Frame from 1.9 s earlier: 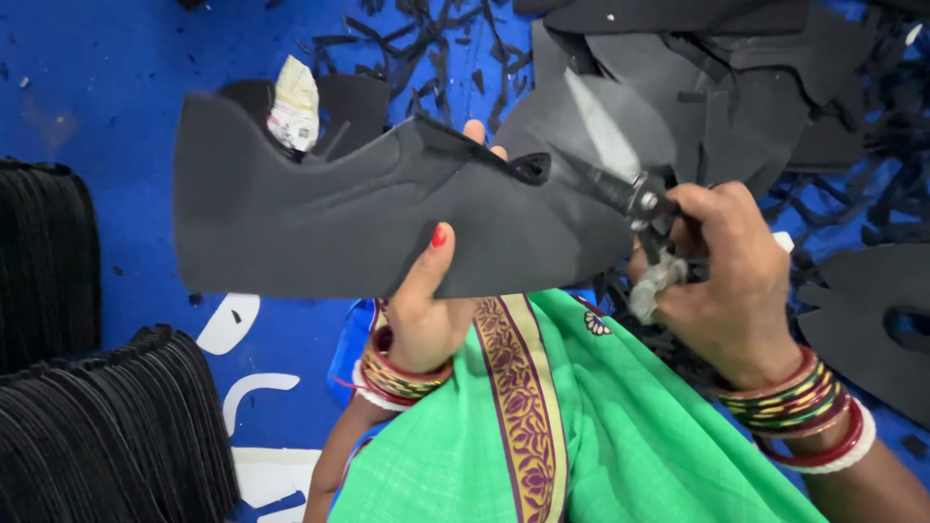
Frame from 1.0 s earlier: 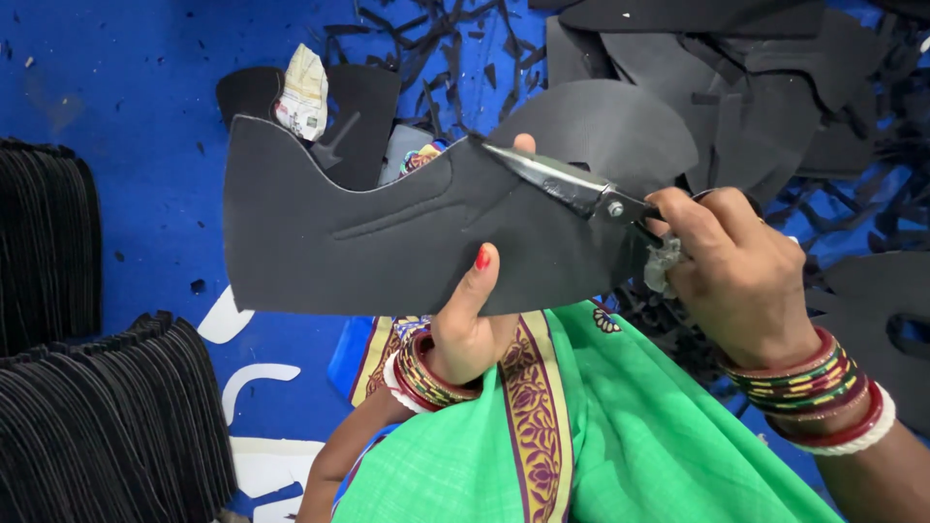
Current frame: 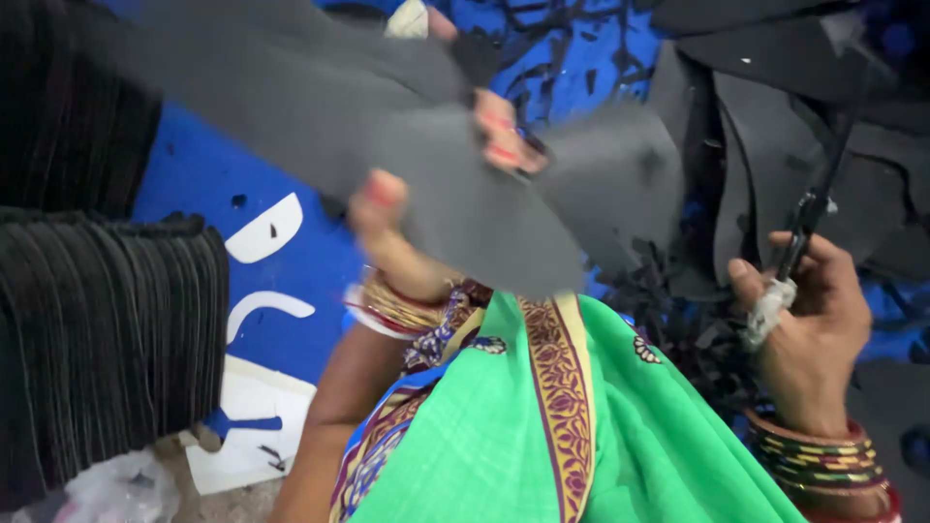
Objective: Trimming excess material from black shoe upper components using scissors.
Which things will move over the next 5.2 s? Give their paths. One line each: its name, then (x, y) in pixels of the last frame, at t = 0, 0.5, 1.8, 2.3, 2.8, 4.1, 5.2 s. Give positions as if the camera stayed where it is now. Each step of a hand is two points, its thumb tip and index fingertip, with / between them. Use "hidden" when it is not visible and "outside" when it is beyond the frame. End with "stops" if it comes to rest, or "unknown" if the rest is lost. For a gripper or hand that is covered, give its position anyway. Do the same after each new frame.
large metal scissors with cloth-wrapped handle: (811, 206) (755, 148) (914, 183) (717, 240) (692, 249) (696, 303) (648, 236)
black shoe upper piece: (421, 160) (186, 58) hidden hidden hidden hidden hidden
black shoe upper piece: hidden hidden (700, 245) (538, 182) (515, 172) (591, 191) (500, 164)
left hand: (369, 179)/(479, 125) (384, 118)/(310, 52) (579, 389)/(632, 170) (467, 127)/(573, 121) (414, 130)/(547, 140) (561, 109)/(644, 174) (506, 213)/(522, 98)
right hand: (735, 267)/(774, 247) (719, 208)/(766, 170) (781, 231)/(839, 183) (697, 284)/(745, 240) (726, 273)/(744, 240) (761, 299)/(750, 267) (663, 265)/(688, 232)

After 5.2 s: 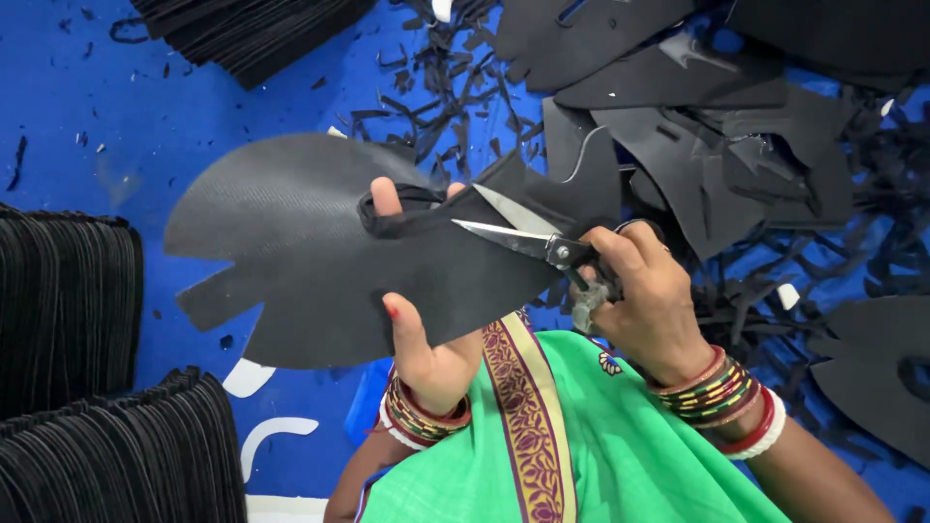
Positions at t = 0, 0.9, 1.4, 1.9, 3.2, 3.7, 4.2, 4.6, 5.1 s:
large metal scissors with cloth-wrapped handle: (561, 251) (573, 269) (577, 256) (612, 261) (623, 223) (535, 216) (577, 155) (476, 42) (580, 140)
black shoe upper piece: (378, 254) (390, 245) (380, 262) (403, 240) (404, 213) (520, 294) (539, 228) (499, 153) (420, 200)
left hand: (385, 297)/(385, 191) (344, 280)/(408, 200) (374, 322)/(419, 224) (334, 244)/(422, 202) (452, 260)/(470, 210) (494, 284)/(534, 250) (513, 249)/(549, 205) (485, 192)/(511, 181) (335, 217)/(377, 173)
right hand: (588, 271)/(588, 237) (600, 317)/(592, 271) (590, 287)/(602, 243) (613, 324)/(620, 276) (615, 278)/(625, 231) (560, 283)/(562, 238) (582, 230)/(587, 183) (575, 149)/(534, 66) (586, 202)/(588, 135)

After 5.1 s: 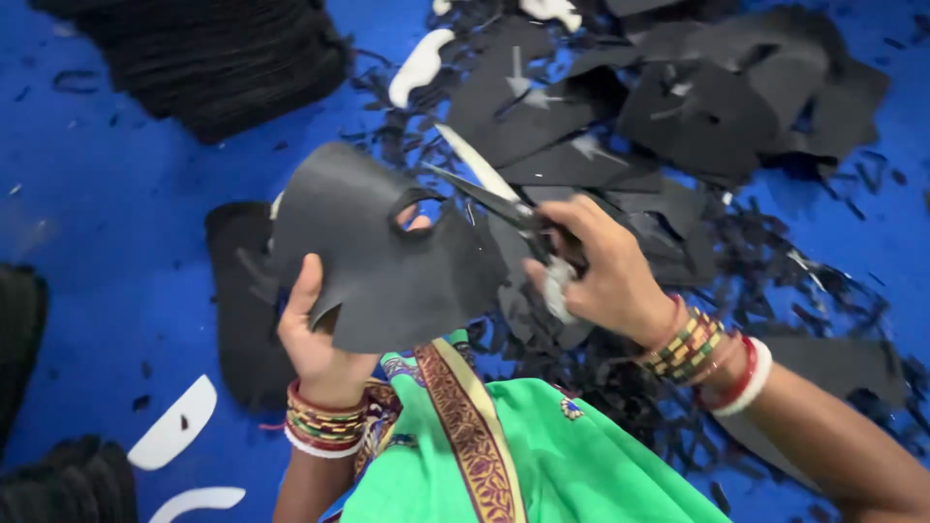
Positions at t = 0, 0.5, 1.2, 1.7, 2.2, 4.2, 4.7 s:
large metal scissors with cloth-wrapped handle: (526, 218) (521, 260) (525, 274) (526, 260) (530, 259) (570, 10) (627, 80)
black shoe upper piece: (385, 254) (409, 252) (408, 260) (400, 252) (410, 258) hidden hidden
left hand: (303, 259)/(349, 225) (329, 260)/(376, 236) (339, 277)/(385, 267) (375, 304)/(411, 262) (455, 332)/(435, 308) (528, 76)/(550, 15) (512, 216)/(516, 161)
right hand: (527, 268)/(533, 214) (558, 301)/(546, 238) (565, 282)/(559, 259) (548, 293)/(553, 243) (572, 298)/(553, 261) (590, 9)/outside (580, 151)/(626, 135)

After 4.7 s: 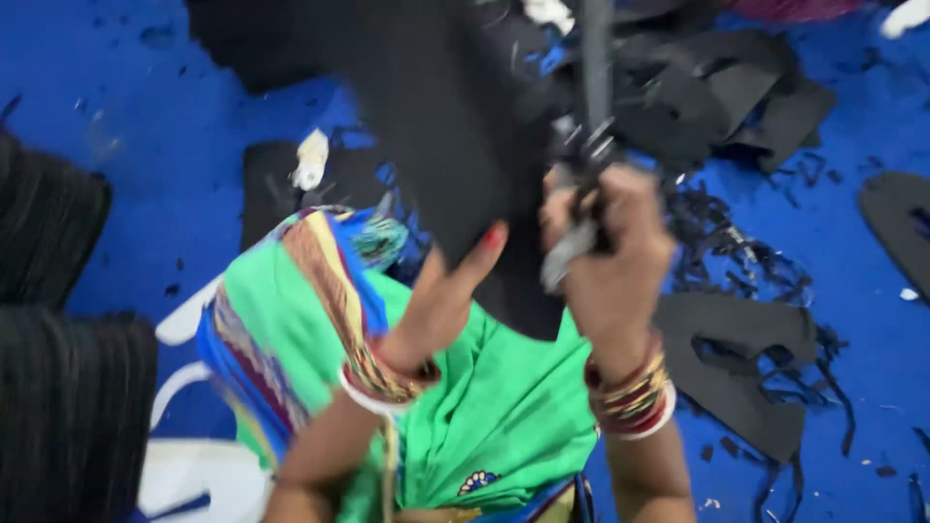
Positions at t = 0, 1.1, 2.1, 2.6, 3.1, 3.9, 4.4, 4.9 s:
large metal scissors with cloth-wrapped handle: (593, 150) (572, 314) (529, 194) (527, 222) (525, 223) (519, 213) (525, 215) (516, 208)
black shoe upper piece: (458, 131) (503, 208) (441, 160) (439, 180) (445, 188) (436, 180) (440, 174) (426, 187)
left hand: (498, 244)/(506, 203) (503, 245)/(525, 226) (443, 190)/(475, 176) (423, 190)/(462, 178) (429, 195)/(456, 188) (430, 202)/(452, 193) stops
right hand: (556, 198)/(590, 188) (578, 354)/(595, 306) (544, 242)/(551, 196) (544, 257)/(543, 218) (534, 256)/(535, 230) (525, 246)/(532, 207) (526, 247)/(532, 224) (529, 242)/(534, 205)

